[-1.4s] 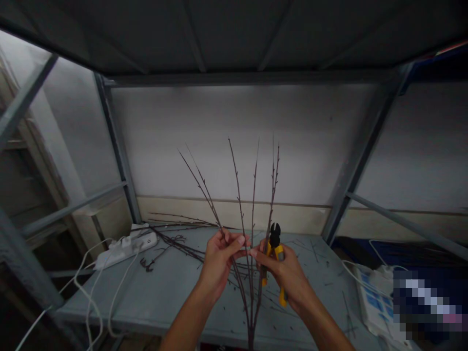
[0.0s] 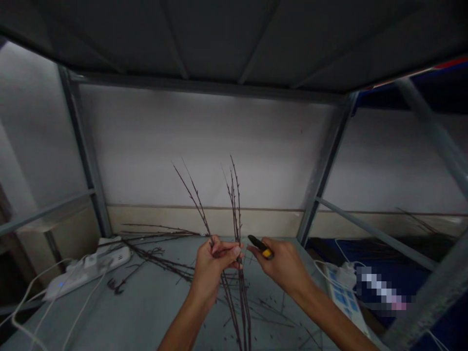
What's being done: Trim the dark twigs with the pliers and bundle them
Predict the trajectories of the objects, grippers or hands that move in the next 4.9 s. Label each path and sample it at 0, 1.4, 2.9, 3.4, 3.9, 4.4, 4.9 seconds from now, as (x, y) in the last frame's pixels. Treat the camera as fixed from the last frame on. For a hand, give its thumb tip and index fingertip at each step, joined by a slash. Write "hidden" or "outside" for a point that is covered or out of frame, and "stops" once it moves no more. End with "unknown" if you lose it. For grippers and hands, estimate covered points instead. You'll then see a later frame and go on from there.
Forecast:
yellow-handled cutting pliers: (266, 252) (275, 227) (279, 239) (286, 216) (284, 209) (284, 209) (279, 210)
long branching dark twig spray: (235, 268) (243, 258) (239, 252) (237, 245) (246, 253) (257, 249) (260, 248)
left hand: (240, 248)/(219, 255) (246, 248)/(235, 262) (256, 237)/(233, 248) (250, 241)/(229, 254) (257, 248)/(239, 259) (262, 248)/(241, 259) (260, 246)/(253, 247)
right hand: (257, 248)/(261, 257) (255, 220)/(257, 228) (282, 236)/(280, 241) (263, 211)/(266, 216) (264, 203)/(266, 210) (263, 205)/(265, 210) (260, 206)/(264, 212)

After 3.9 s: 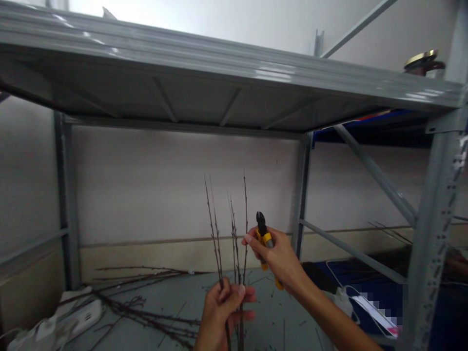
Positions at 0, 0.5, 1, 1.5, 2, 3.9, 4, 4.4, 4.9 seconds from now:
yellow-handled cutting pliers: (265, 239) (265, 239) (261, 241) (261, 243) (257, 246) (261, 204) (262, 200) (270, 190) (277, 186)
long branching dark twig spray: (234, 291) (245, 284) (247, 283) (248, 283) (242, 294) (237, 268) (239, 263) (249, 252) (256, 243)
taped bundle of dark twigs: (146, 274) (146, 274) (146, 274) (146, 274) (146, 274) hidden (162, 248) (196, 219) (214, 218)
left hand: (245, 283)/(228, 299) (249, 283)/(231, 298) (247, 281)/(242, 282) (242, 264)/(242, 270) (242, 267)/(229, 278) unknown
right hand: (248, 234)/(250, 240) (247, 236)/(249, 241) (244, 237)/(248, 243) (244, 240)/(248, 245) (240, 243)/(243, 247) (241, 202)/(249, 203) (242, 199)/(250, 200) (251, 188)/(257, 191) (258, 185)/(262, 187)

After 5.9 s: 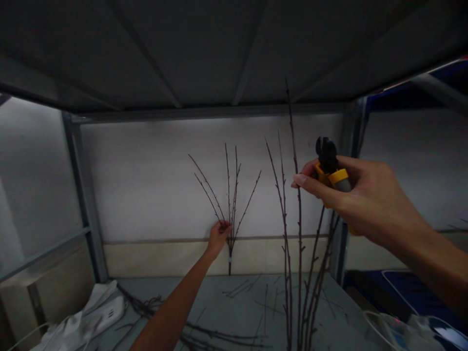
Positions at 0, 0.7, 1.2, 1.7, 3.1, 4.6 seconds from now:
yellow-handled cutting pliers: (333, 176) (345, 175) (362, 173) (375, 174) (372, 178) (365, 183)
long branching dark twig spray: (301, 273) (311, 276) (329, 283) (338, 288) (337, 254) (328, 285)
left hand: (230, 225)/(230, 222) (231, 217)/(230, 214) (230, 215)/(230, 212) (228, 208)/(228, 206) (226, 196)/(227, 195) (225, 199)/(226, 197)
right hand: (299, 176)/(302, 181) (307, 176)/(312, 180) (318, 173)/(322, 178) (328, 175)/(334, 178) (326, 179)/(330, 182) (321, 182)/(327, 186)

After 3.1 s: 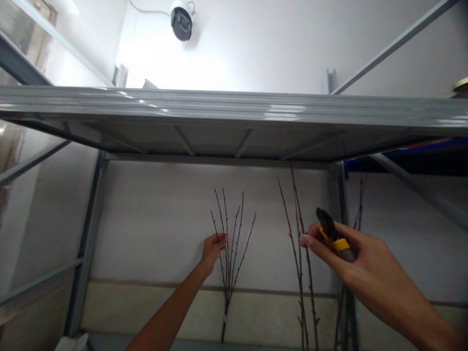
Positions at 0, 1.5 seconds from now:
long branching dark twig spray: (316, 312) (311, 345)

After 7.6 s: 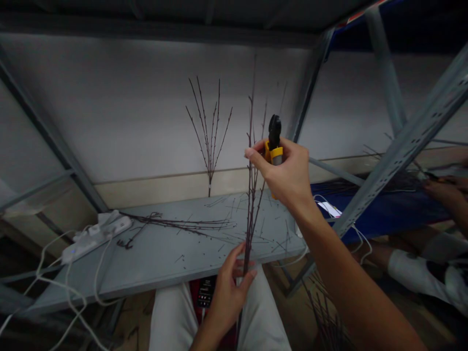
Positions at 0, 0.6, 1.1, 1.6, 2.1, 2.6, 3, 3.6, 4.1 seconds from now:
yellow-handled cutting pliers: (274, 152) (304, 206) (264, 248) (264, 244) (259, 241) (255, 240) (251, 244) (251, 248) (242, 248)
long branching dark twig spray: (251, 210) (225, 215) (236, 211) (242, 220) (237, 221) (234, 219) (230, 218) (224, 228) (219, 223)
left hand: (253, 270)/(245, 245) (217, 260)/(230, 250) (228, 267)/(234, 251) (231, 274)/(238, 272) (222, 265)/(229, 266) (228, 272)/(227, 268) (220, 252)/(220, 249) (210, 248)/(213, 244) (210, 240)/(212, 241)
right hand: (248, 150)/(256, 153) (273, 189)/(279, 192) (240, 243)/(248, 243) (243, 239)/(249, 236) (240, 234)/(245, 232) (236, 234)/(240, 233) (232, 239)/(235, 238) (233, 242)/(235, 241) (226, 246)/(227, 244)

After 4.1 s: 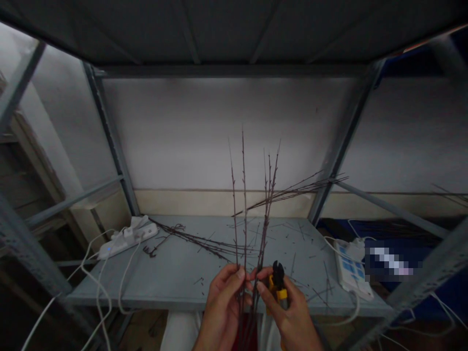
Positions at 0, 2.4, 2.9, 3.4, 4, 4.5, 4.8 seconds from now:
yellow-handled cutting pliers: (279, 292) hidden hidden (287, 267) (266, 215) (265, 222) (277, 203)
long branching dark twig spray: (252, 253) (242, 240) (241, 239) (234, 232) (244, 230) (243, 230) (240, 228)
left hand: (243, 273)/(244, 275) (238, 232)/(229, 236) (236, 228)/(228, 235) (237, 224)/(226, 232) (248, 223)/(231, 232) (247, 224)/(231, 234) (249, 226)/(231, 237)

